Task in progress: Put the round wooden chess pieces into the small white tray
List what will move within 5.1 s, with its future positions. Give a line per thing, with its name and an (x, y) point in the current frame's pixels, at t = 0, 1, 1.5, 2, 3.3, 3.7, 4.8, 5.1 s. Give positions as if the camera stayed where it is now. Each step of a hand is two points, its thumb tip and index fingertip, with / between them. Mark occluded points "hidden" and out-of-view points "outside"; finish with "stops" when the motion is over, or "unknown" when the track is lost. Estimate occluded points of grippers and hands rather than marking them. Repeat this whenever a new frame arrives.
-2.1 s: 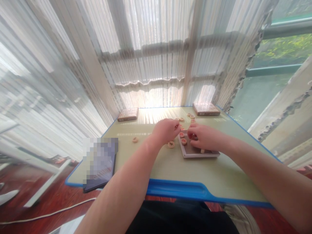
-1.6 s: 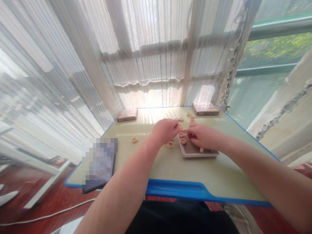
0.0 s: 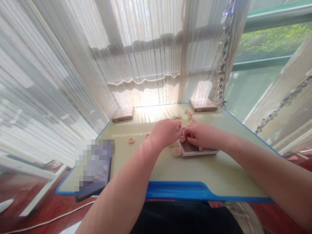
round wooden chess piece with red character: hidden (189, 132) (188, 132) (187, 135) (188, 131) (180, 132) stops
left hand: (182, 128)/(177, 132) (171, 121)/(170, 126) (163, 119)/(167, 119) (165, 120)/(168, 120) (165, 120)/(168, 122) (165, 120)/(168, 122) (165, 121)/(168, 123) (154, 119)/(160, 116)
right hand: (188, 138)/(189, 141) (191, 132)/(188, 133) (192, 133)/(186, 132) (189, 136)/(184, 135) (187, 135)/(187, 134) (180, 133)/(177, 131) (182, 140)/(184, 137) (189, 139)/(192, 140)

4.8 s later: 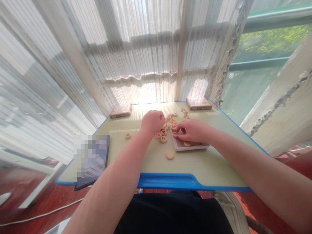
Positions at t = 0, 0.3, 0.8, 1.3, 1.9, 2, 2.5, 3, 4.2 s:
round wooden chess piece with black character: (187, 143) (187, 143) (187, 141) (187, 137) hidden hidden hidden hidden hidden
round wooden chess piece with red character: (170, 155) (170, 155) (170, 155) (170, 155) (169, 156) (170, 155) (168, 154) (171, 151) (178, 134)
left hand: (161, 117)/(164, 120) (150, 115)/(156, 113) (158, 119)/(157, 119) (157, 119)/(156, 119) (158, 121)/(157, 122) (158, 121)/(157, 122) (157, 121)/(156, 122) (157, 121)/(156, 122) (155, 121)/(158, 119)
right hand: (176, 136)/(178, 134) (183, 135)/(186, 136) (186, 142)/(195, 142) (187, 134)/(195, 138) (172, 164)/(173, 163) (172, 160)/(172, 161) (170, 152)/(166, 152) (174, 153)/(170, 153) (180, 137)/(178, 138)

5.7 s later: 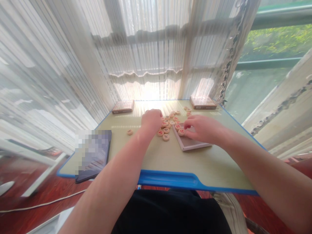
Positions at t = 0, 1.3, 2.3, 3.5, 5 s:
left hand: (157, 119)/(161, 118) (162, 120)/(162, 121) (165, 121)/(163, 124) (164, 120)/(162, 122) (155, 117)/(158, 115)
right hand: (186, 131)/(186, 132) (180, 133)/(185, 131) (179, 132)/(184, 132) (179, 133)/(183, 132) (181, 127)/(186, 127)

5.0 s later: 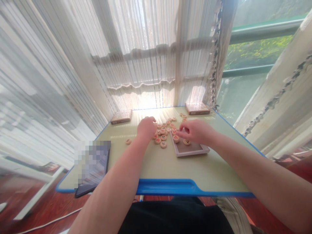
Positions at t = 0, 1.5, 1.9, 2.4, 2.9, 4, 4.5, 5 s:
left hand: (152, 125)/(155, 122) (163, 126)/(157, 126) (163, 126)/(157, 126) (165, 127)/(158, 127) stops

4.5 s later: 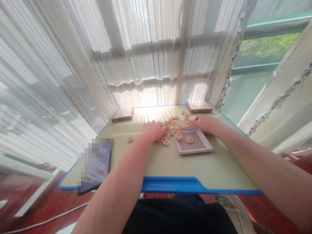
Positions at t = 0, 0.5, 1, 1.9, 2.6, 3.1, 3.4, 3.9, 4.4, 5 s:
left hand: (169, 126)/(161, 126) (168, 126)/(161, 127) (169, 127)/(161, 127) (170, 128)/(162, 128) (171, 131)/(165, 133) (172, 131)/(166, 131) (169, 130)/(165, 129) (169, 125)/(165, 124) (166, 123)/(166, 124) (159, 128)/(164, 126)

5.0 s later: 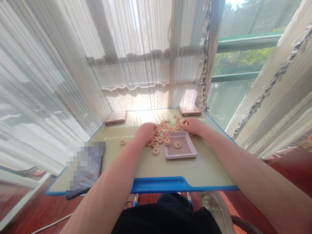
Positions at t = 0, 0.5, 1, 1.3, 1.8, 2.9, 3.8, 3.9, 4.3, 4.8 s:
round wooden chess piece: hidden hidden hidden hidden hidden hidden (187, 124) (187, 125) (176, 132) (172, 148)
left hand: (151, 130)/(157, 129) (152, 130)/(157, 128) (152, 130)/(157, 129) (151, 129)/(157, 128) (158, 128)/(163, 126) (141, 117)/(148, 119) (147, 115)/(153, 124) (147, 116)/(153, 124) (153, 120)/(153, 127) (154, 122)/(153, 129)
right hand: (182, 125)/(183, 126) (181, 124)/(181, 125) (180, 125)/(181, 126) (179, 126)/(180, 127) (179, 126)/(180, 128) (182, 122)/(181, 120) (186, 122)/(189, 122) (187, 123)/(188, 122) (176, 133)/(177, 133) (173, 150)/(175, 150)

